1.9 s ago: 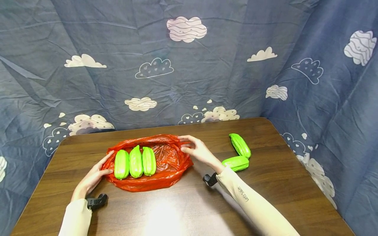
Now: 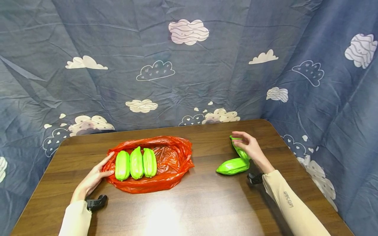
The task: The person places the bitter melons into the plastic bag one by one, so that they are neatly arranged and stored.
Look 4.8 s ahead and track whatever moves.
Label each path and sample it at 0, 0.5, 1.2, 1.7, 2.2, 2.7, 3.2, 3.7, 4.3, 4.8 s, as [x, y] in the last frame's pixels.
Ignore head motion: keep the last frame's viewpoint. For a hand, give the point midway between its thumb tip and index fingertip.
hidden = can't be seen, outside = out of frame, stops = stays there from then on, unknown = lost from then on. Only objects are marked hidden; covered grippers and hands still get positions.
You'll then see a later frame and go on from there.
green bitter melon: [240, 147] [240, 147] [240, 147] [240, 146] [237, 141] [230, 141] [219, 142] [207, 145] [193, 150] [184, 151]
right hand: [238, 137] [246, 136] [243, 142] [242, 141] [239, 136] [232, 135] [223, 137] [211, 139] [197, 145] [188, 146]

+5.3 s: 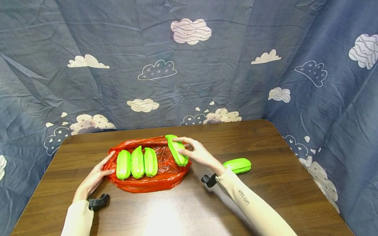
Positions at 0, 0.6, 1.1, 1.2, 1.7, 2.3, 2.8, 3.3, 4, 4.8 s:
green bitter melon: [178, 151] [174, 150] [167, 155] [167, 156] [164, 159] stops
right hand: [182, 145] [177, 144] [172, 149] [171, 150] [169, 153] [168, 157] [172, 153] [180, 148] [195, 143] [212, 144]

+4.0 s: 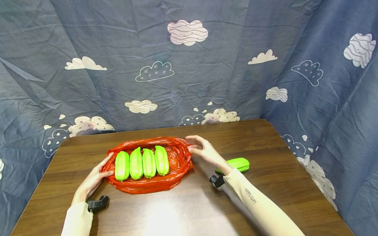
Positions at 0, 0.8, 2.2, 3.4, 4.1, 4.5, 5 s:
green bitter melon: [234, 165] [234, 165] [234, 165] [224, 164] [218, 160] [215, 157] [208, 155]
right hand: [193, 144] [211, 144] [233, 157] [225, 155] [220, 152] [217, 149] [211, 147]

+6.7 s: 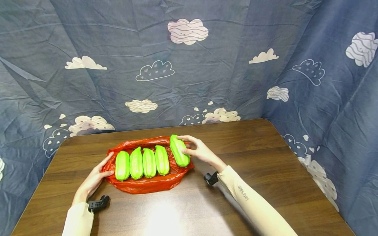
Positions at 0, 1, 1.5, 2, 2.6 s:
green bitter melon: [180, 151] [175, 157] stops
right hand: [185, 144] [181, 151] [182, 154] [181, 155] [184, 152]

